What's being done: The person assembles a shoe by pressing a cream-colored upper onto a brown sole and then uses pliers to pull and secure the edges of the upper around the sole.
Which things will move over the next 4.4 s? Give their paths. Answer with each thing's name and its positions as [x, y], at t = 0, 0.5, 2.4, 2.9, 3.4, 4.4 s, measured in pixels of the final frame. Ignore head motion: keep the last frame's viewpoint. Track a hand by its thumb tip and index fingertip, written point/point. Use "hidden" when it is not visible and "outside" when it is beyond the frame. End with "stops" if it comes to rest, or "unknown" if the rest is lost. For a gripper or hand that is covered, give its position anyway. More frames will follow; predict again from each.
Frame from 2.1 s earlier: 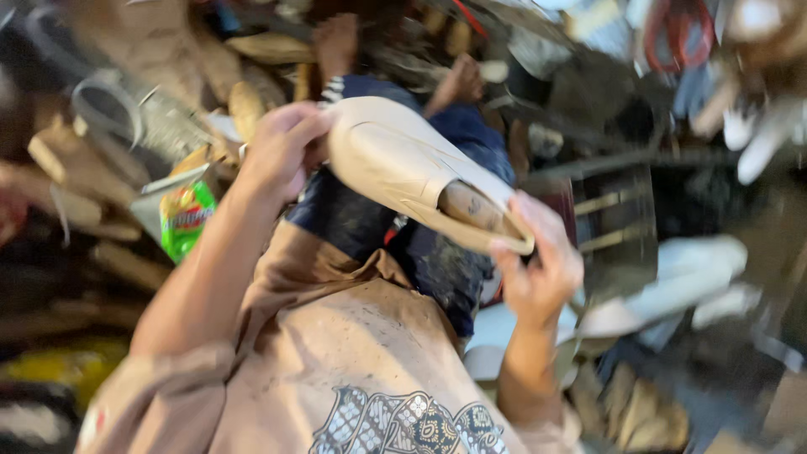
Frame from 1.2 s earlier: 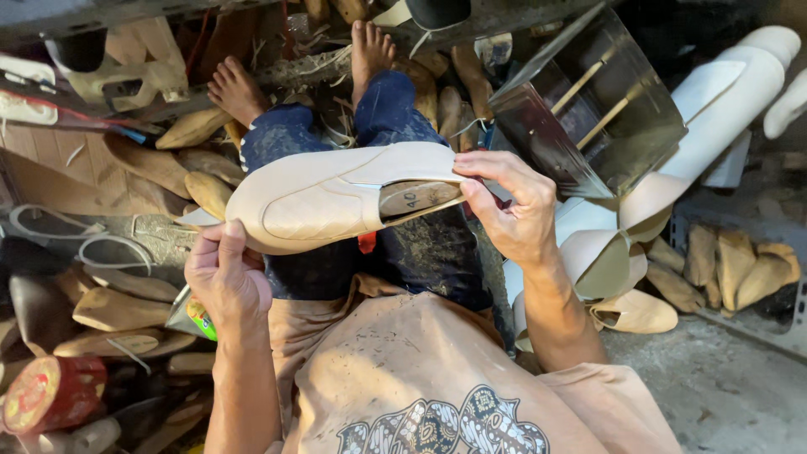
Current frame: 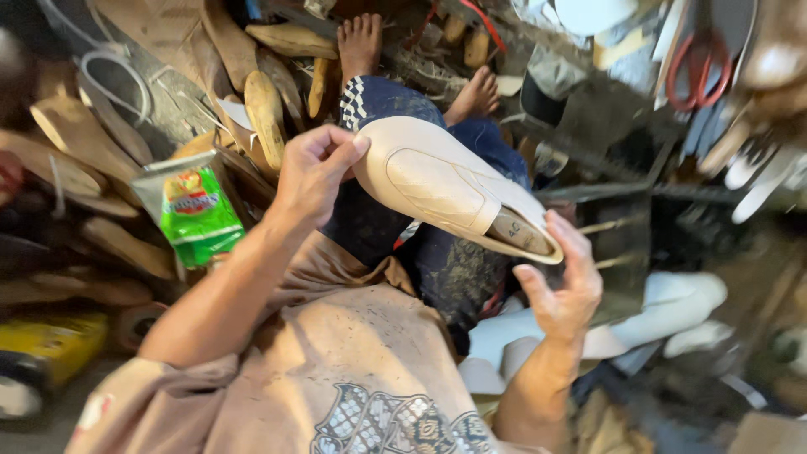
cream shoe upper: [448, 187] [406, 186] hidden [565, 284] [580, 352] [646, 395]
wooden shoe last with insole: [511, 228] [419, 246] hidden hidden hidden hidden
wooden shoe last with insole: hidden hidden hidden hidden outside [161, 200]
left hand: [371, 147]/[368, 154] [401, 84]/[389, 87] unknown
right hand: [518, 270]/[551, 233] [403, 305]/[438, 285] unknown

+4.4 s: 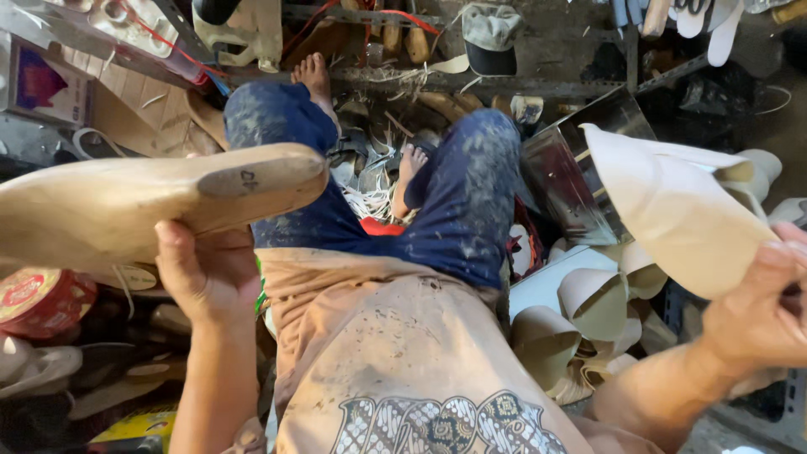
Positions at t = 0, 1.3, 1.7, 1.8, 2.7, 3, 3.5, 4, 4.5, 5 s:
cream shoe upper: [675, 208] [406, 126] [397, 130] [397, 128] [391, 128] [395, 125] [394, 124] [392, 124] [390, 146] [403, 123]
wooden shoe last with insole: [158, 202] [454, 138] [446, 139] [445, 137] [447, 135] [451, 132] [454, 132] [447, 133] [438, 162] [451, 144]
left hand: [167, 237]/[170, 181] [332, 151]/[324, 141] [323, 139]/[320, 141] [322, 139]/[320, 143] [314, 140]/[313, 143] [325, 135]/[323, 138] [325, 128]/[323, 135] [319, 129]/[313, 141] [307, 139]/[307, 144] [312, 134]/[311, 140]
right hand: [798, 254]/[769, 260] [458, 157]/[474, 118] [454, 157]/[463, 118] [453, 152]/[461, 116] [446, 149]/[454, 113] [453, 151]/[461, 115] [457, 156]/[465, 119] [457, 154]/[467, 112] [501, 154]/[503, 125] [498, 128]/[487, 123]

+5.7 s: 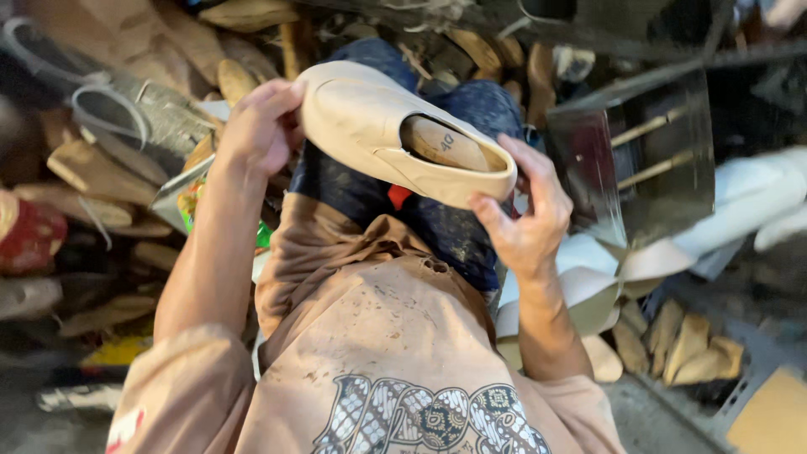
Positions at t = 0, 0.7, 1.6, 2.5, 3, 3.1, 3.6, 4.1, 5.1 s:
cream shoe upper: [397, 136] [412, 125] [411, 130] [351, 153] [370, 151] [404, 145] [403, 129] [413, 123] [425, 116]
wooden shoe last with insole: [439, 141] [468, 148] [467, 160] [381, 192] [412, 184] [451, 169] [461, 145] [486, 141] [505, 130]
left hand: [302, 91]/[295, 105] [306, 113]/[304, 121] [312, 107]/[308, 116] [316, 71]/[311, 73] [314, 75]/[309, 85] [323, 95]/[322, 97] [301, 116]/[299, 123] [320, 119]/[316, 123] [331, 117]/[328, 128]
right hand: [476, 205]/[508, 151] [544, 162]/[529, 130] [488, 196]/[509, 150] [383, 273]/[420, 233] [425, 262]/[460, 211] [473, 237]/[506, 183] [552, 144]/[542, 126] [541, 144]/[525, 135] [526, 164]/[558, 114]

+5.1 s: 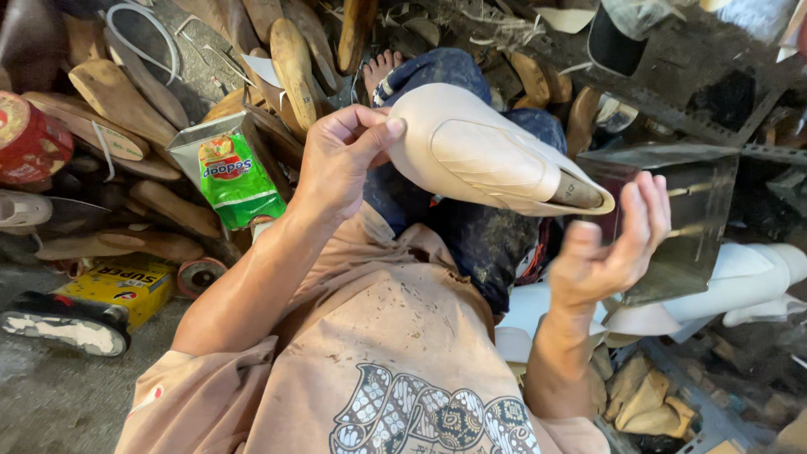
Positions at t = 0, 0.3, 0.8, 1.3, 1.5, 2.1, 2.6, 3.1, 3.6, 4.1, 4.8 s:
cream shoe upper: [492, 154] [530, 173] [644, 248] [587, 256] [592, 269] [514, 148] [457, 189] [443, 211] [426, 115] [423, 87] [447, 38]
wooden shoe last with insole: [570, 190] [603, 190] [593, 299] [568, 280] [572, 291] [478, 191] [417, 237] [407, 256] [411, 160] [411, 135] [428, 102]
metal pliers: outside outside outside outside outside hidden hidden hidden outside outside [766, 247]
left hand: [398, 130]/[391, 139] [427, 163]/[422, 169] [572, 332]/[654, 175] [564, 313]/[628, 249] [585, 334]/[624, 298] [433, 158]/[464, 68] [335, 226]/[371, 147] [393, 280]/[359, 162] [412, 151]/[381, 76] [422, 128]/[391, 52] [433, 92]/[415, 9]
right hand: [590, 237]/[631, 194] [428, 167]/[437, 142] [561, 298]/[625, 215] [550, 290]/[573, 235] [545, 304]/[564, 248] [561, 335]/[567, 220] [498, 288]/[528, 227] [450, 273]/[496, 198] [776, 106]/outside outside [737, 254]/[722, 220]

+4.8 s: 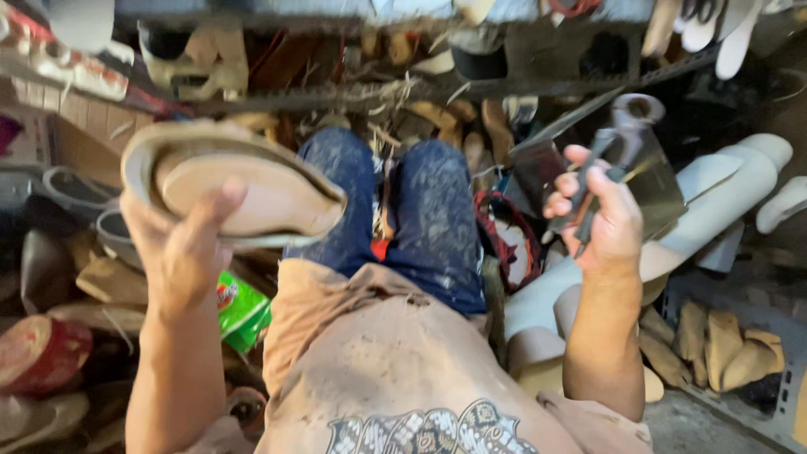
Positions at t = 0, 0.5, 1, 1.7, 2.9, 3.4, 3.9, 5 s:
cream shoe upper: [233, 154] [282, 213] [328, 250] [312, 242] [244, 223] [339, 226] [352, 211] [358, 208]
wooden shoe last with insole: [246, 195] [292, 238] [330, 258] [315, 254] [255, 248] [303, 256] [406, 215] [411, 212]
metal pliers: [608, 164] [438, 271] [444, 329] [435, 303] [433, 322] [433, 313] stops
left hand: [237, 189]/[206, 148] [322, 249]/[307, 204] [382, 307]/[397, 262] [356, 288]/[363, 230] [278, 260]/[256, 202] [253, 284]/[274, 199] [264, 253]/[266, 215] [275, 225]/[276, 229]
right hand: [596, 179]/[574, 160] [436, 300]/[418, 276] [456, 385]/[430, 355] [433, 355]/[423, 323] [441, 347]/[442, 316] [460, 228]/[434, 184] [419, 239]/[424, 195] [433, 226]/[438, 196]

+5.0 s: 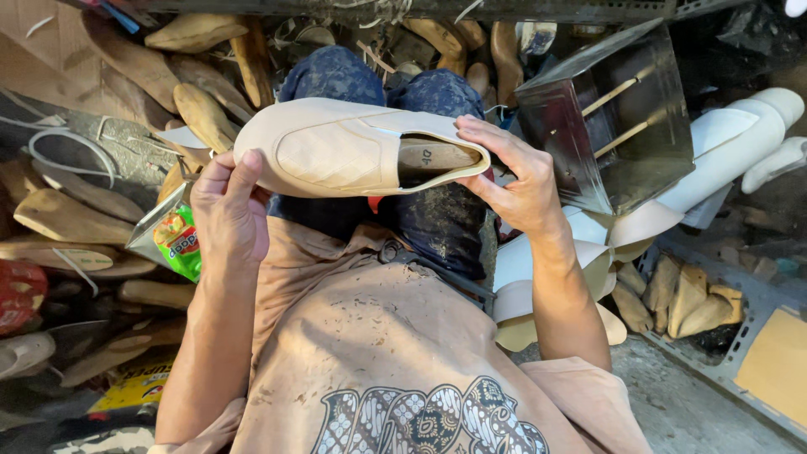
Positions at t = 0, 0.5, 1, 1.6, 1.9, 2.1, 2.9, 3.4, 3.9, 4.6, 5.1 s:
wooden shoe last with insole: [424, 158] [427, 153] [429, 148] [410, 157] [412, 160] [424, 160] [434, 163] [433, 156] [428, 156] [438, 158] [438, 146]
left hand: [256, 161]/[257, 165] [265, 148]/[263, 154] [259, 142]/[260, 150] [238, 156]/[234, 170] [245, 155]/[241, 167] [247, 157]/[246, 164] [260, 154]/[258, 161] [266, 148]/[265, 155] [258, 153]/[259, 159] [269, 151]/[268, 157] [277, 151]/[275, 158]
right hand: [451, 180]/[462, 142] [453, 177]/[463, 140] [455, 174]/[465, 134] [470, 186]/[495, 116] [465, 196]/[476, 128] [461, 182]/[467, 150] [486, 160]/[468, 148] [481, 153]/[465, 142] [481, 152]/[462, 142] [489, 155]/[469, 143] [438, 203]/[459, 151]

